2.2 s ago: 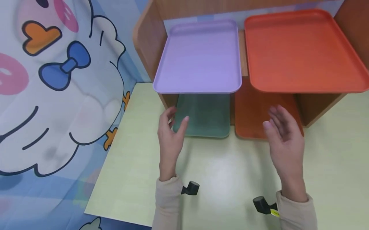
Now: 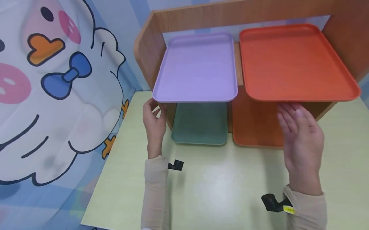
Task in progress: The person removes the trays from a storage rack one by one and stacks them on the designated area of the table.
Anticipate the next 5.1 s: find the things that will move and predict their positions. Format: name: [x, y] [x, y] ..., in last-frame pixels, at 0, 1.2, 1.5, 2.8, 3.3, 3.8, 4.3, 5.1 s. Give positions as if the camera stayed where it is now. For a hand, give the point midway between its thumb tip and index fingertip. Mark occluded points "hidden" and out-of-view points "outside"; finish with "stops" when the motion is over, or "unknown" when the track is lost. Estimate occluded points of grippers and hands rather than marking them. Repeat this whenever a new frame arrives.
large red-orange tray: [293, 62] [293, 62] [293, 62] [296, 64] [298, 68] [298, 71] [299, 71] [294, 74]
right hand: [284, 106] [290, 97] [291, 96] [294, 96] [296, 101] [299, 105] [301, 107] [303, 111]

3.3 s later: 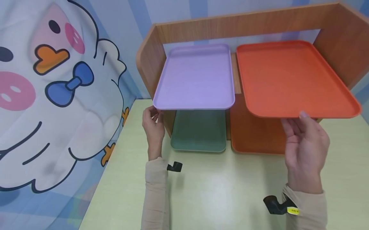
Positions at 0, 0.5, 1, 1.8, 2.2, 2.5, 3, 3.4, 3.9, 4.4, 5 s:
large red-orange tray: [291, 79] [291, 82] [292, 82] [288, 84] [284, 86] [281, 87] [276, 89] [270, 92] [264, 96] [258, 100] [251, 107]
right hand: [291, 110] [293, 114] [296, 116] [297, 119] [299, 122] stops

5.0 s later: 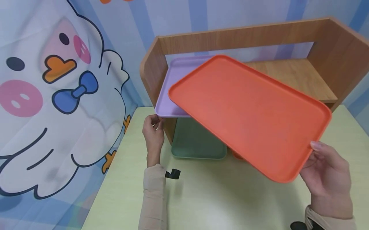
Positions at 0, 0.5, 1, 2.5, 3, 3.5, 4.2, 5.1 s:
large red-orange tray: [249, 114] [246, 118] [241, 124] [230, 154] [229, 162] [232, 170] [235, 179] [241, 180]
right hand: [296, 135] [296, 135] [295, 137] [294, 154] [295, 161] unknown

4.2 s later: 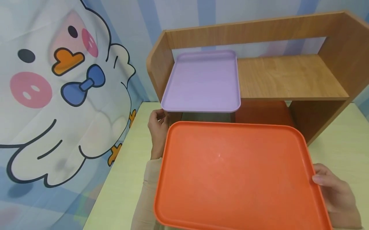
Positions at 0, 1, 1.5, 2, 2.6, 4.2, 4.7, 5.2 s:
large red-orange tray: [240, 176] [246, 177] [247, 180] [247, 185] [241, 192] hidden [236, 196] [236, 196]
right hand: [299, 170] [297, 171] [294, 172] [293, 177] [283, 185] unknown

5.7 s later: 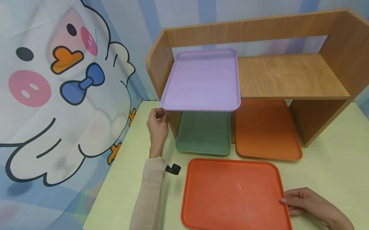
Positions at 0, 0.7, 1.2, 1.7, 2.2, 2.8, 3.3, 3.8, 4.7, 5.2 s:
right hand: [273, 194] [273, 194] [273, 194] [274, 195] [274, 196] [273, 188] [275, 174] [275, 164] [269, 150] [262, 144]

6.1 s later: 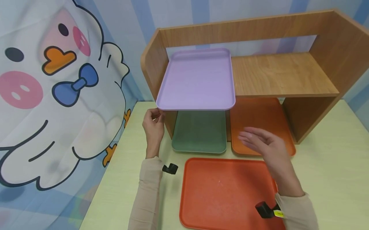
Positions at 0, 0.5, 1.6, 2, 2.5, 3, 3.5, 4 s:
right hand: [240, 130] [232, 126] [217, 116] [213, 111] [215, 106] [216, 105] [220, 106] [224, 108]

